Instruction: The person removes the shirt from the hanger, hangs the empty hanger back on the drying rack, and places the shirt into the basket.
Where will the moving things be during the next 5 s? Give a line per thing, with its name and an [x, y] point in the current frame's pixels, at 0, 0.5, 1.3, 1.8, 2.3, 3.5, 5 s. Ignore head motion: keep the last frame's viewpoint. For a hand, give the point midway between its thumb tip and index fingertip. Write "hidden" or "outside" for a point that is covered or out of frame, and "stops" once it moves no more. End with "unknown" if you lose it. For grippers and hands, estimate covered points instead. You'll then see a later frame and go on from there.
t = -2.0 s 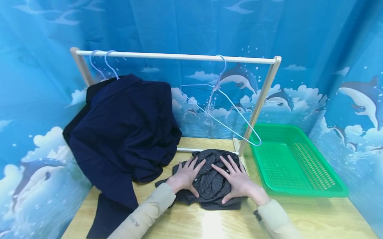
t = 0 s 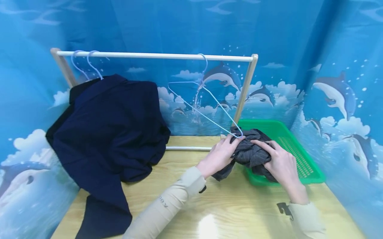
dark gray shirt: [250, 152] [288, 145] [271, 163] [266, 163] [272, 164] [262, 165] [262, 165]
navy blue shirt: [111, 136] [111, 136] [111, 136] [111, 136] [111, 136] [117, 135] [125, 137]
light blue wire hanger: [101, 78] [101, 78] [101, 78] [101, 78] [101, 78] [101, 78] [115, 79]
left hand: [239, 146] [275, 146] [263, 158] [241, 152] [220, 152] [116, 116] [95, 126]
right hand: [259, 148] [295, 143] [280, 154] [257, 155] [232, 155] [186, 143] [127, 106]

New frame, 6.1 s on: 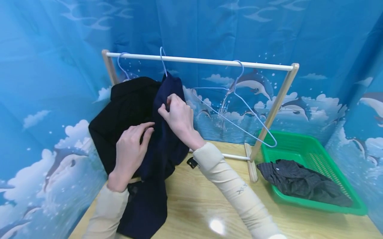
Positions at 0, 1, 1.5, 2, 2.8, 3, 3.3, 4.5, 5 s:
navy blue shirt: [163, 143] [183, 163] [194, 177] [204, 180] [215, 174] [222, 177] [228, 179] [222, 184] [218, 185]
light blue wire hanger: [166, 75] [193, 96] [197, 123] [205, 134] [215, 121] [224, 123] [236, 129] [216, 136] [206, 143]
left hand: [152, 127] [151, 113] [162, 110] [169, 126] [173, 132] [180, 138] [182, 148] [183, 143] [186, 144]
right hand: [165, 105] [202, 126] [217, 151] [231, 153] [263, 141] [274, 140] [285, 146] [257, 154] [248, 156]

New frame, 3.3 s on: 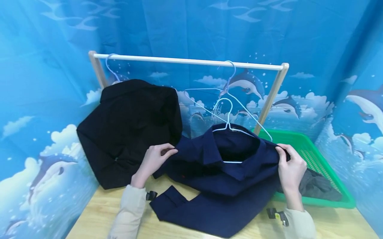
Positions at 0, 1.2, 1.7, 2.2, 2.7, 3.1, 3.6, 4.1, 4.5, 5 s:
navy blue shirt: [223, 179] [216, 185] [212, 185] [216, 186] [213, 184] [215, 186] [215, 186] [213, 186] [211, 187] [208, 189]
light blue wire hanger: [229, 129] [209, 137] [199, 143] [194, 145] [196, 140] [200, 145] [200, 145] [198, 140] [199, 143] [207, 152]
left hand: [175, 150] [176, 145] [179, 146] [171, 146] [175, 145] [178, 148] [177, 147] [175, 144] [174, 146] [184, 152]
right hand: [277, 145] [250, 153] [241, 156] [256, 151] [250, 150] [260, 152] [267, 150] [250, 157] [250, 155] [235, 162]

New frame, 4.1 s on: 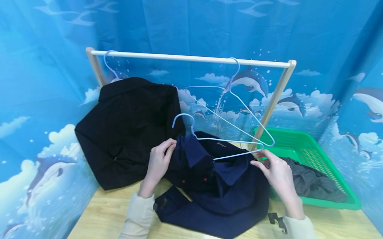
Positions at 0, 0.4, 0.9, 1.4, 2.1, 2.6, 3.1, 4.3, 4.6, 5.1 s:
navy blue shirt: [215, 187] [214, 188] [210, 190] [210, 191] [205, 184] [203, 187] [203, 189] [202, 189] stops
light blue wire hanger: [200, 141] [201, 143] [209, 152] [212, 152] [251, 141] [258, 136] [237, 127] [217, 102] stops
left hand: [176, 145] [176, 147] [185, 152] [187, 153] [155, 140] [156, 141] [161, 143] [164, 145] [165, 145] [176, 148]
right hand: [253, 157] [254, 156] [238, 164] [244, 163] [294, 154] [299, 153] [272, 144] [243, 116] [237, 122] [192, 150]

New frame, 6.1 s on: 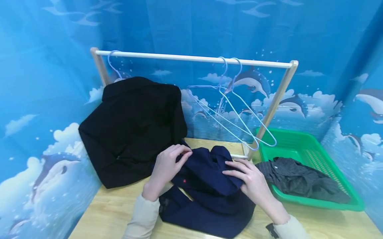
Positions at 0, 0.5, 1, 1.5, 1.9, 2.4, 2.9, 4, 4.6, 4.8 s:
navy blue shirt: [209, 189] [208, 191] [207, 190] [207, 190] [211, 184] [218, 188] [216, 190] [211, 184] [208, 188] [214, 188]
left hand: [191, 155] [186, 160] [184, 163] [187, 158] [208, 152] [214, 173] [215, 177] [188, 168] [198, 162] [212, 182]
right hand: [234, 175] [231, 202] [227, 210] [228, 202] [226, 193] [233, 194] [222, 167] [226, 182] [225, 186] [223, 186]

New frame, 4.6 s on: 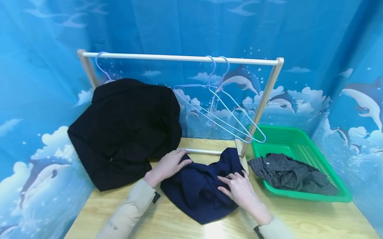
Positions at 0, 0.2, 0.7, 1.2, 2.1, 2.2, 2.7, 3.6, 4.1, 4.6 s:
navy blue shirt: [202, 186] [207, 186] [207, 187] [208, 186] [208, 186] [208, 185] [236, 171] [303, 157] [286, 163] [278, 163]
left hand: [191, 161] [205, 180] [203, 189] [200, 186] [196, 179] [197, 176] [216, 162] [294, 149] [279, 160] [271, 167]
right hand: [218, 183] [217, 184] [215, 184] [216, 187] [219, 183] [220, 180] [249, 167] [320, 152] [296, 154] [284, 156]

